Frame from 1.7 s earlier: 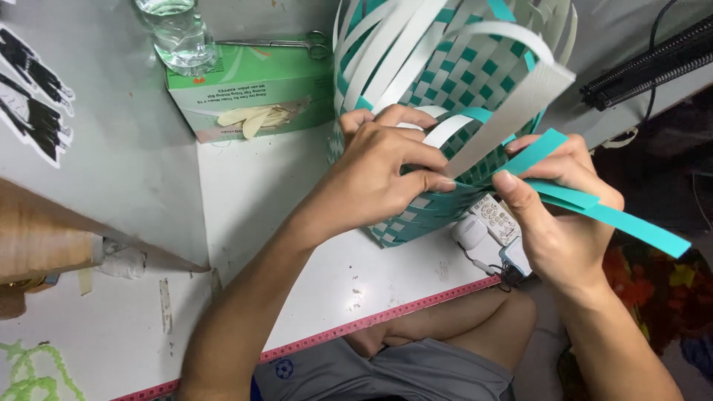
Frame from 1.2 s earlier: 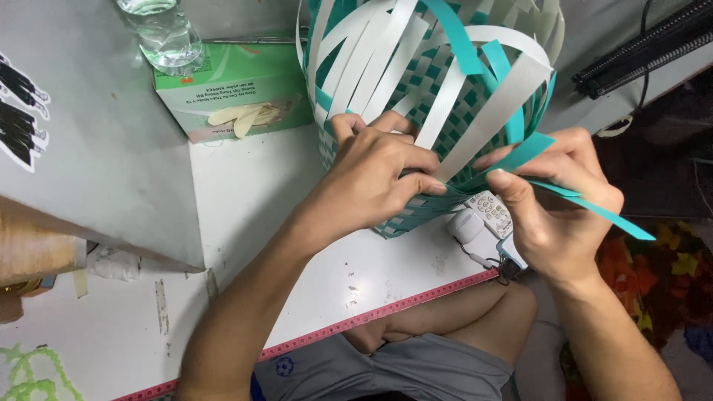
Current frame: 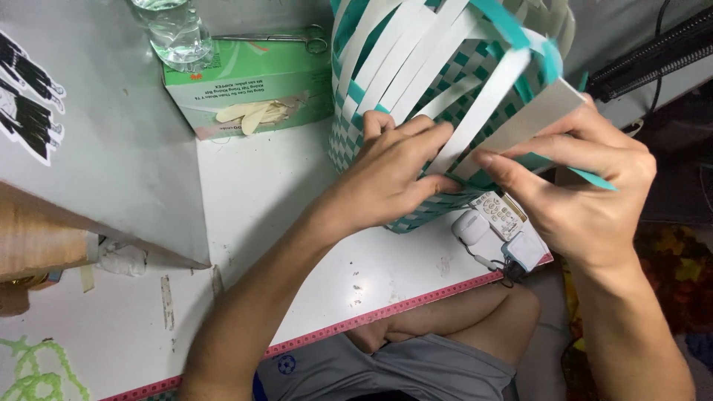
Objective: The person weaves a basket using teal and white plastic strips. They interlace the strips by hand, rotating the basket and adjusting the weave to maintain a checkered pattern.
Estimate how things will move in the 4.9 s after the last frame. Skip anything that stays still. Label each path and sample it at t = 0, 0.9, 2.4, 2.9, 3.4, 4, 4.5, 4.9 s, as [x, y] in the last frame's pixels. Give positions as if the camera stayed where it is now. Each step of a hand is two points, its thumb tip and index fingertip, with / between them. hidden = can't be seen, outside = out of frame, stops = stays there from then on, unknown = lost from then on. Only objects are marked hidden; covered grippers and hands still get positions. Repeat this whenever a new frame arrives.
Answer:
teal and white woven basket: [440, 109] [448, 110] [443, 116] [427, 107] [421, 109] [420, 109] [426, 113] [425, 113]
left hand: [459, 184]/[430, 168] [465, 172]/[468, 171] [456, 209]/[419, 191] [439, 210]/[370, 209] [444, 202]/[397, 207] [449, 209]/[431, 203] [403, 206]/[377, 208] [442, 235]/[371, 210]
right hand: [478, 152]/[498, 153] [500, 149]/[521, 119] [437, 204]/[444, 207] [510, 195]/[481, 189] [479, 190]/[478, 190] [464, 198]/[472, 187] [474, 199]/[464, 192] [462, 204]/[461, 191]

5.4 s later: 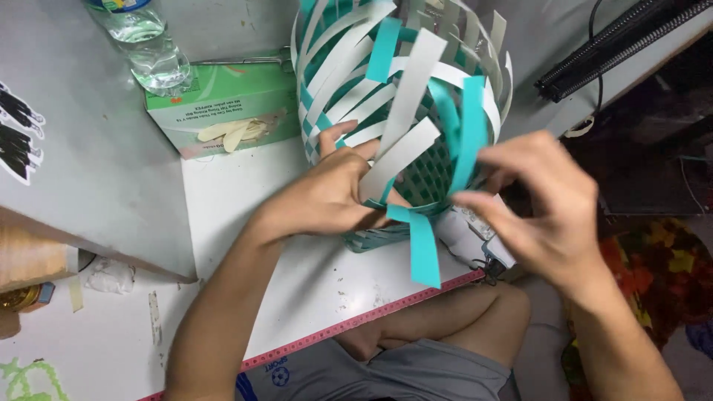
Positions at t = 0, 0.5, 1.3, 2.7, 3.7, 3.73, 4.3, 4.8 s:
left hand: [408, 216]/[425, 190] [413, 201]/[346, 213] [418, 215]/[408, 200] [368, 199]/[380, 163] [363, 202]/[346, 182] [364, 202]/[347, 179] [361, 199]/[374, 170] [359, 194]/[350, 160]
right hand: [452, 200]/[476, 160] [444, 191]/[421, 196] [459, 194]/[462, 183] [443, 223]/[448, 210] [452, 172]/[449, 166] [455, 170]/[451, 165] [462, 180]/[471, 153] [460, 201]/[469, 195]

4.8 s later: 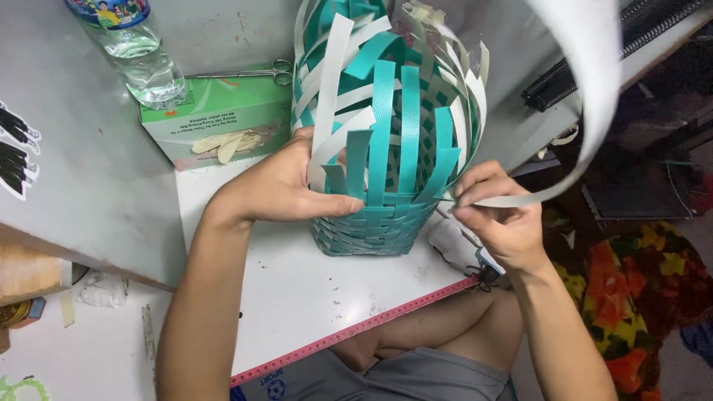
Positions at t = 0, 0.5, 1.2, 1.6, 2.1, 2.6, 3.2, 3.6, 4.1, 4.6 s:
left hand: [355, 206]/[345, 173] [357, 204]/[351, 167] [358, 194]/[361, 136] [356, 202]/[343, 175] [364, 200]/[369, 183] [370, 193]/[380, 139] [383, 199]/[392, 154] [384, 200]/[393, 161] [374, 200]/[345, 208] [372, 188]/[322, 190]
right hand: [453, 212]/[462, 205] [457, 205]/[490, 171] [465, 181]/[483, 157] [453, 160]/[463, 132] [397, 172]/[413, 140] [405, 186]/[414, 187] [408, 177]/[427, 199] [406, 185]/[417, 193] [411, 199]/[394, 180] [426, 192]/[438, 183]

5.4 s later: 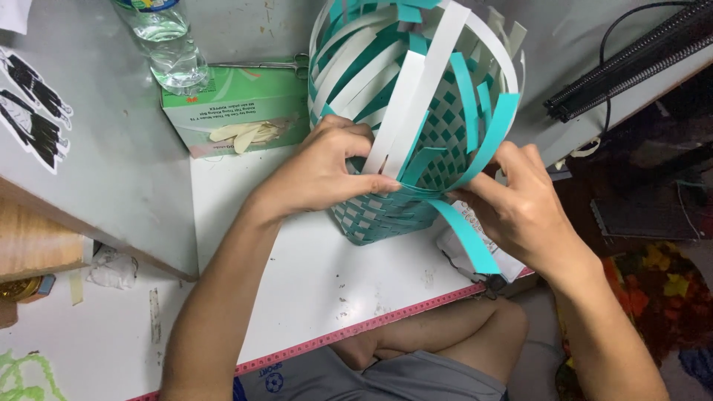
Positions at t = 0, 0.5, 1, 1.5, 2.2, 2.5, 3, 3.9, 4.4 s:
teal and white woven basket: [403, 131] [402, 127] [404, 127] [410, 129] [368, 140] [304, 139] [290, 121] [291, 113] [282, 107]
left hand: [396, 186]/[371, 188] [403, 177]/[372, 181] [404, 188]/[395, 194] [423, 186]/[402, 175] [321, 154]/[143, 143] [335, 235]/[233, 180] [252, 199]/[184, 154] [268, 180]/[190, 148] [258, 169]/[182, 140]
right hand: [454, 185]/[456, 177] [460, 215]/[453, 170] [443, 179]/[458, 189] [460, 180]/[472, 164] [377, 236]/[434, 166] [312, 264]/[372, 190] [331, 211]/[361, 138] [327, 187]/[372, 143] [319, 163]/[386, 116]

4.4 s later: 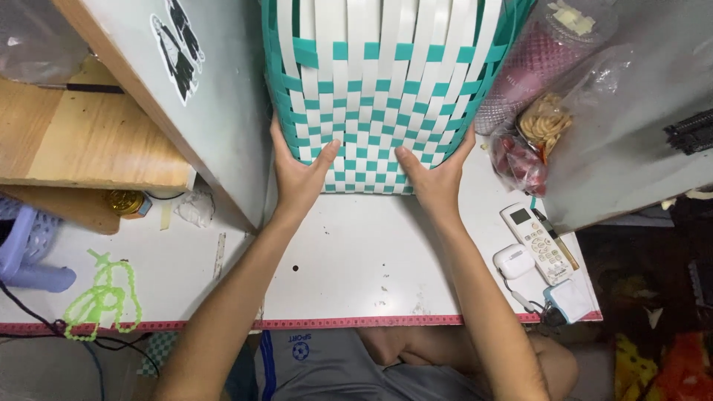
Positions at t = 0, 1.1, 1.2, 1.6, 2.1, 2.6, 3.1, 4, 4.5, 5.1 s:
teal and white woven basket: [373, 87] [384, 96] [395, 92] [394, 101] [392, 106] [389, 104] [394, 110] [393, 108] [387, 105] [388, 114]
left hand: [338, 141]/[279, 103] [354, 174]/[277, 113] [359, 184]/[280, 114] [364, 176]/[313, 103] [374, 176]/[334, 109] [357, 179]/[326, 139] [351, 169]/[339, 147] [358, 156]/[338, 163] [357, 170]/[335, 179] [353, 171]/[331, 178]
right hand: [396, 147]/[473, 113] [405, 179]/[486, 128] [415, 176]/[485, 121] [443, 172]/[487, 117] [454, 167]/[476, 140] [452, 163]/[478, 135] [447, 172]/[456, 175] [382, 163]/[402, 142] [376, 147]/[391, 125] [371, 201]/[357, 157]

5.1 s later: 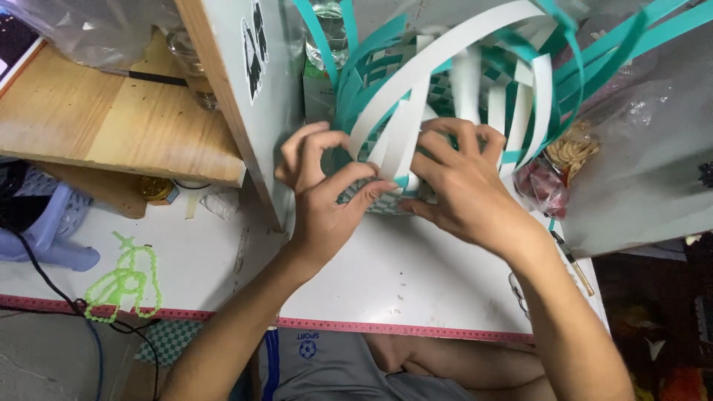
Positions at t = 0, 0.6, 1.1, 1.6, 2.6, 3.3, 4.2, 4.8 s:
teal and white woven basket: [435, 123] [441, 113] [447, 111] [453, 113] [463, 142] [459, 215] [464, 203] [496, 179]
left hand: [396, 175]/[374, 180] [372, 142]/[394, 127] [412, 159]/[421, 132] [380, 151]/[441, 135] [388, 215]/[416, 227] [379, 284]/[403, 285] [385, 269]/[401, 267] [370, 221]/[410, 220]
right hand: [404, 206]/[397, 162] [393, 157]/[413, 126] [402, 159]/[416, 132] [418, 160]/[412, 149] [500, 298]/[490, 286] [488, 360]/[493, 347] [561, 315]/[566, 298] [617, 216]/[602, 180]

